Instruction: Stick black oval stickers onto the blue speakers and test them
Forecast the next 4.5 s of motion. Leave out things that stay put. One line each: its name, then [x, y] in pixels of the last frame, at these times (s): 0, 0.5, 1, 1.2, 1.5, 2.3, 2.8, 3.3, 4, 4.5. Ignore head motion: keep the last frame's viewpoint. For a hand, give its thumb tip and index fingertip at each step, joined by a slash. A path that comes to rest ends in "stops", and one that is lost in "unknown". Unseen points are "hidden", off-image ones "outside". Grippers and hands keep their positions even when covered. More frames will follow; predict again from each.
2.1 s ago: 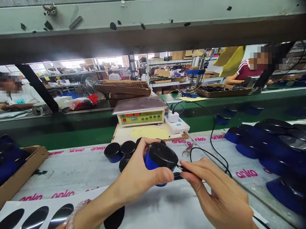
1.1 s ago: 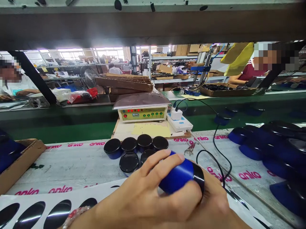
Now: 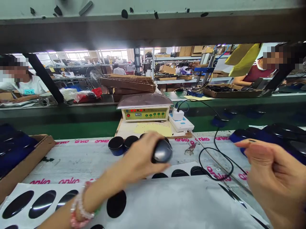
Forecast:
black charging cable: [218, 179] [224, 185] [227, 169] [223, 157] [219, 160] [227, 163] [227, 162] [221, 152] [242, 135] [234, 128]
blue speaker with black top: [162, 151] [175, 167] [175, 167] [175, 167] [175, 167] [175, 167] [175, 167] [180, 162] [173, 159] [164, 155]
blue speaker with black top: [131, 142] [131, 142] [129, 135] [130, 127] [133, 128] [82, 153] [78, 152] stops
blue speaker with black top: [116, 146] [116, 146] [116, 146] [116, 146] [116, 146] [116, 146] [134, 142] stops
blue speaker with black top: hidden hidden hidden hidden hidden hidden hidden [218, 112] [158, 152] [147, 140]
left hand: [168, 162]/[166, 139] [127, 150]/[140, 134] [130, 145]/[134, 128] [135, 138]/[135, 118] [141, 139]/[138, 121] [97, 148]/[97, 132] [142, 141]/[142, 134] [186, 178]/[190, 162] [148, 123]/[172, 131] [149, 143]/[157, 120]
right hand: [238, 146]/[230, 146] [168, 132]/[175, 125] [140, 142]/[144, 139] [141, 127]/[143, 125] [134, 131]/[139, 125] [142, 142]/[146, 138] [146, 137]/[151, 135] [210, 102]/[211, 99] [152, 146]/[169, 138] [171, 137]/[167, 142]

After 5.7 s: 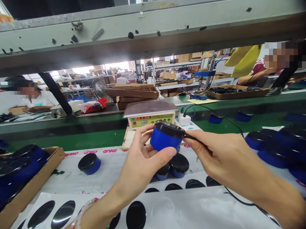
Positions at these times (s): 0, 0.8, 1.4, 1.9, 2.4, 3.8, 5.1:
black charging cable: [239, 130] [240, 136] [242, 153] [245, 144] hidden [260, 162] [256, 167]
blue speaker with black top: [167, 137] [163, 138] [164, 147] [166, 157] [197, 151] hidden hidden
blue speaker with black top: hidden hidden hidden hidden hidden [160, 150] [157, 143]
left hand: [172, 147]/[155, 127] [166, 146]/[159, 124] [165, 157]/[177, 164] [174, 172]/[170, 135] [210, 162]/[207, 146] [163, 144]/[166, 134] [160, 154]/[173, 145]
right hand: [190, 140]/[182, 141] [180, 148]/[179, 151] [172, 152]/[173, 156] [174, 161]/[185, 171] unknown

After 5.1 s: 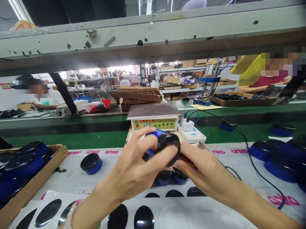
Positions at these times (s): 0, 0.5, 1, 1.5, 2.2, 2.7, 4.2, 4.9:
black charging cable: [263, 178] [292, 216] [249, 185] [280, 200] [269, 139] [262, 141] [275, 173] [272, 174]
blue speaker with black top: [163, 148] [205, 193] [211, 180] [205, 182] stops
blue speaker with black top: [228, 126] [228, 126] [227, 124] [216, 120] [173, 142] [178, 144] [177, 135] [186, 138]
left hand: [164, 158]/[178, 150] [215, 215]/[206, 169] [219, 192]/[221, 167] [195, 135]/[197, 128] [169, 124]/[184, 128] [200, 149]/[176, 127] [184, 153]/[180, 116] [182, 146]/[204, 153]
right hand: [176, 156]/[178, 164] outside/[298, 110] [225, 112]/[230, 111] [219, 116]/[230, 110] [204, 148]/[210, 161] [215, 148]/[211, 163] [189, 146]/[189, 151] [195, 147]/[193, 155]

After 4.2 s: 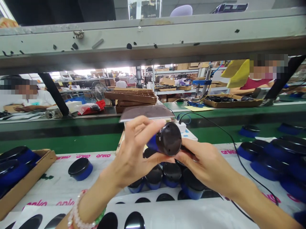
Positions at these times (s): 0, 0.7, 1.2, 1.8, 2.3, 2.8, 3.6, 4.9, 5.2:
black charging cable: [251, 176] [248, 177] [245, 177] [243, 214] [249, 172] [241, 167] [223, 170] stops
blue speaker with black top: [165, 139] [172, 141] [172, 144] [192, 211] [179, 212] stops
left hand: [170, 157]/[162, 121] [165, 151]/[184, 158] [161, 153]/[177, 165] outside/[195, 190] [171, 186]/[171, 166] [174, 187]/[170, 164] [161, 165]/[155, 149] [161, 165]/[155, 149] unknown
right hand: [176, 150]/[176, 154] [181, 151]/[180, 158] [183, 151]/[182, 161] [196, 131]/[209, 142] [183, 164]/[185, 160] [184, 158]/[185, 157] [158, 159]/[158, 146] stops

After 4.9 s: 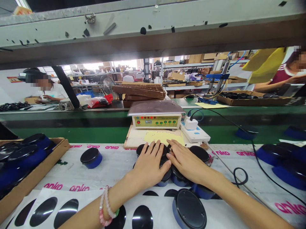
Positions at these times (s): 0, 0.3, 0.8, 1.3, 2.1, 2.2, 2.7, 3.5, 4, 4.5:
black charging cable: [243, 172] [243, 171] [255, 201] [249, 202] [259, 163] [257, 163] [260, 165] [261, 157] [267, 161] [272, 176]
blue speaker with black top: [199, 155] [199, 155] [196, 156] [198, 150] [183, 153] [182, 153] [179, 155] [151, 147] [84, 176] [83, 177]
blue speaker with black top: [204, 190] [204, 190] [204, 190] [204, 190] [204, 190] [204, 190] [204, 190] [204, 190] [201, 170] [197, 161]
right hand: [167, 155]/[166, 143] [167, 155]/[166, 143] [191, 156]/[197, 155] [195, 153]/[203, 148] [189, 154]/[199, 148] [184, 151]/[191, 150] [181, 146]/[194, 150] [192, 162]/[192, 157] [207, 175]/[202, 167] [190, 156]/[194, 157]

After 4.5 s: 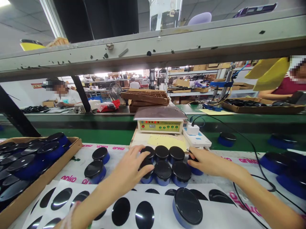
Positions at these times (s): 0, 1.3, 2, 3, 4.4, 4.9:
black charging cable: [265, 179] [260, 178] [240, 206] [241, 177] [248, 181] [246, 181]
blue speaker with black top: [196, 163] [194, 161] [194, 161] [175, 148] [179, 152] [179, 152]
left hand: [151, 164]/[151, 154] [174, 157]/[171, 146] [164, 155]/[155, 147] [177, 166]/[184, 133] [177, 165]/[183, 137] [176, 167]/[184, 139]
right hand: [190, 159]/[194, 160] [177, 127]/[179, 123] [194, 161]/[199, 160] [188, 159]/[205, 164] [190, 159]/[205, 171] [188, 163]/[203, 170]

